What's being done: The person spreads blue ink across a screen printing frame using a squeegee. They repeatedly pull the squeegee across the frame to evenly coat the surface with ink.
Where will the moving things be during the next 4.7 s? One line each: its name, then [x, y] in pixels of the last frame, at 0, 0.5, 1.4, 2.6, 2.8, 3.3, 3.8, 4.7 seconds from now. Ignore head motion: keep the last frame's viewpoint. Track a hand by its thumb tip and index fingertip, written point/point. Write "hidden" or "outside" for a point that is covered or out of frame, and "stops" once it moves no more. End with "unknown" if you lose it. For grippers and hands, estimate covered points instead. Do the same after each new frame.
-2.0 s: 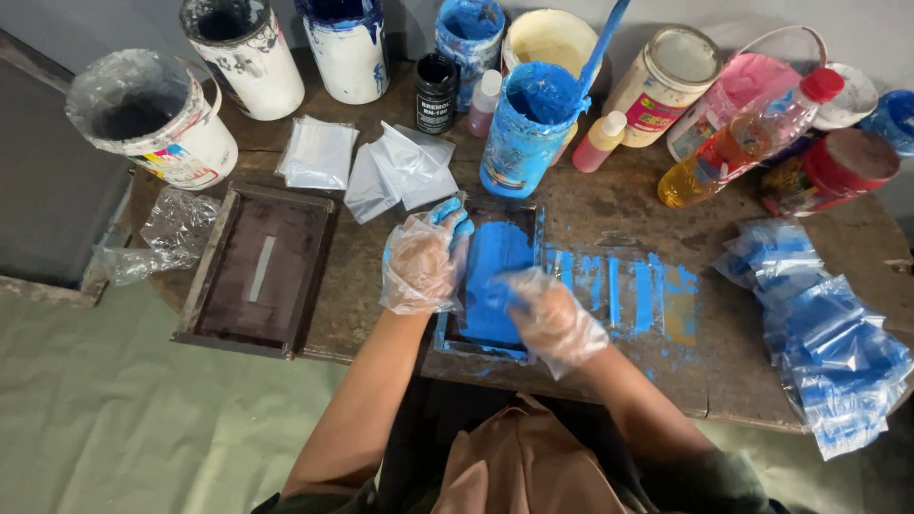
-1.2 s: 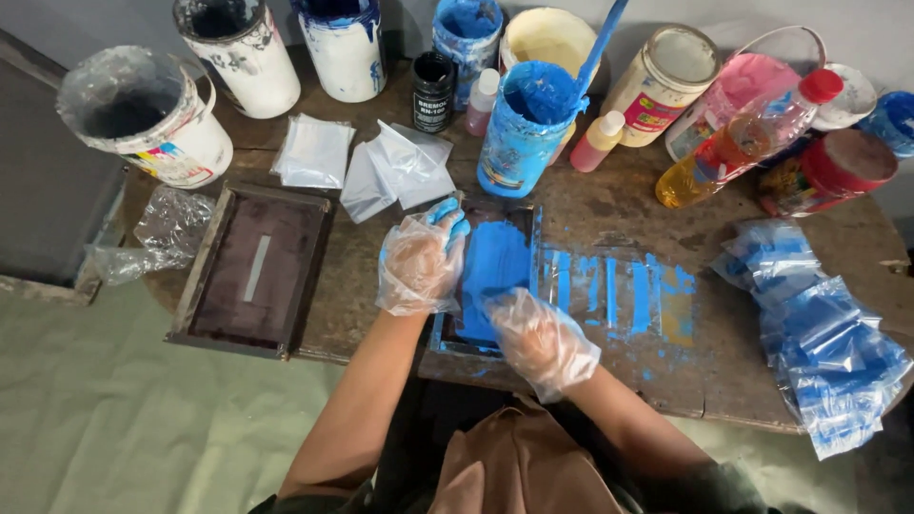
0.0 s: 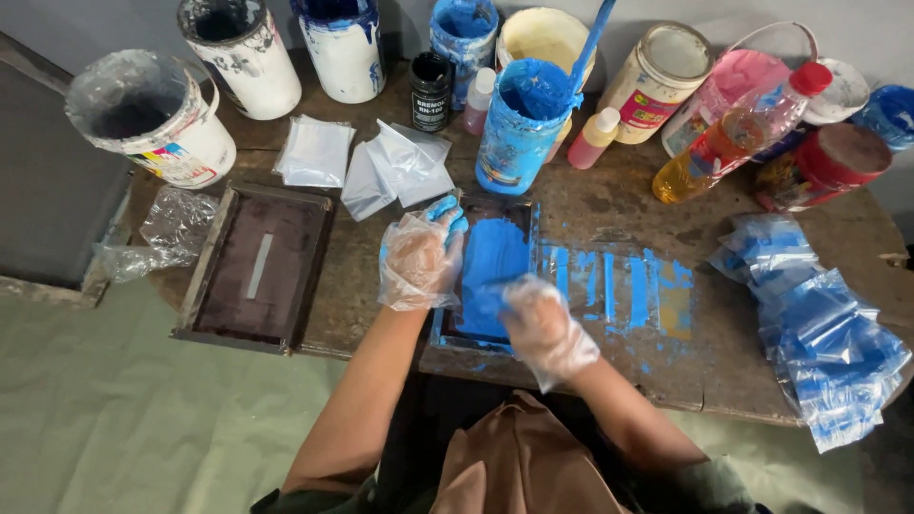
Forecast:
small blue ink-covered squeegee: [493, 298] [493, 266] [509, 243] [524, 294] [519, 316] [486, 320] [520, 246] [510, 287]
right hand: [505, 302]/[509, 292] [498, 282]/[491, 267] [517, 259]/[518, 247] [535, 302]/[538, 308] [515, 330]/[523, 330] [471, 330]/[486, 322] [507, 254]/[521, 250] [487, 303]/[504, 281]

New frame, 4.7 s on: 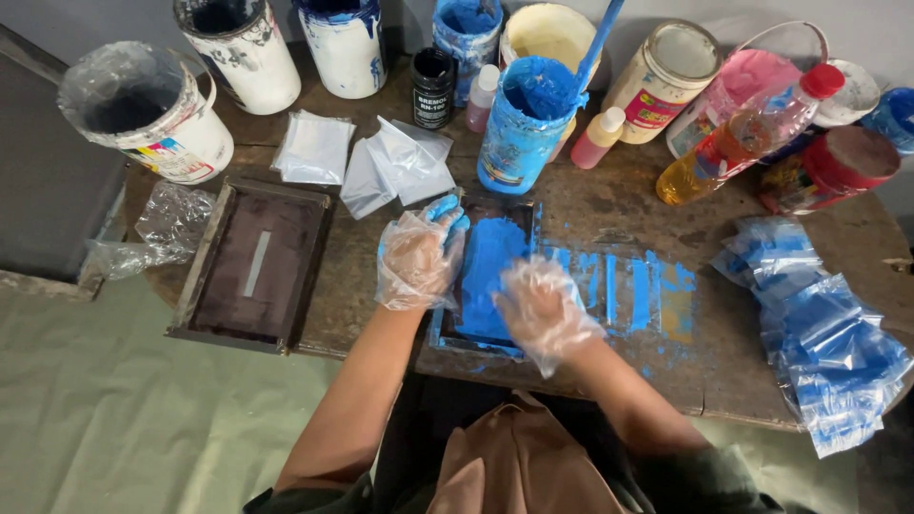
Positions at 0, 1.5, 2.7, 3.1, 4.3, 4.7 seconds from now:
small blue ink-covered squeegee: [511, 283] [512, 250] [506, 297] [506, 226] [511, 227] [504, 294]
right hand: [487, 298]/[505, 277] [498, 268]/[510, 247] [493, 308]/[497, 287] [501, 248]/[512, 242] [555, 250]/[540, 252] [503, 331]/[496, 320]

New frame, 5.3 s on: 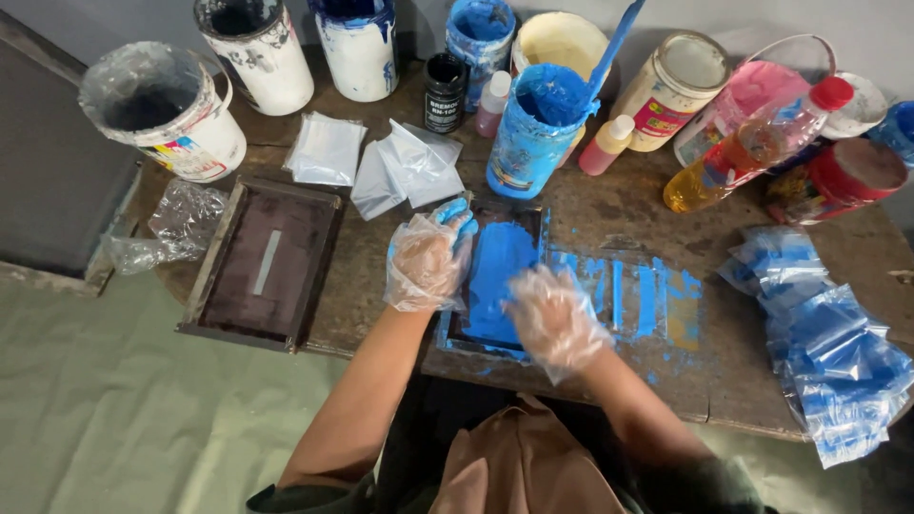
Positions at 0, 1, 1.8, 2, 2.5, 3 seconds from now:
small blue ink-covered squeegee: [517, 291] [503, 331] [523, 353] stops
left hand: [474, 238]/[469, 215] [472, 241]/[469, 223] [468, 237]/[466, 225] [464, 237]/[464, 222] [473, 231]/[464, 211] [460, 260]/[443, 220]
right hand: [501, 302]/[509, 278] [507, 353]/[503, 336] [531, 383]/[521, 330] [524, 390]/[518, 330] [582, 363]/[581, 317] [755, 268]/[759, 238]

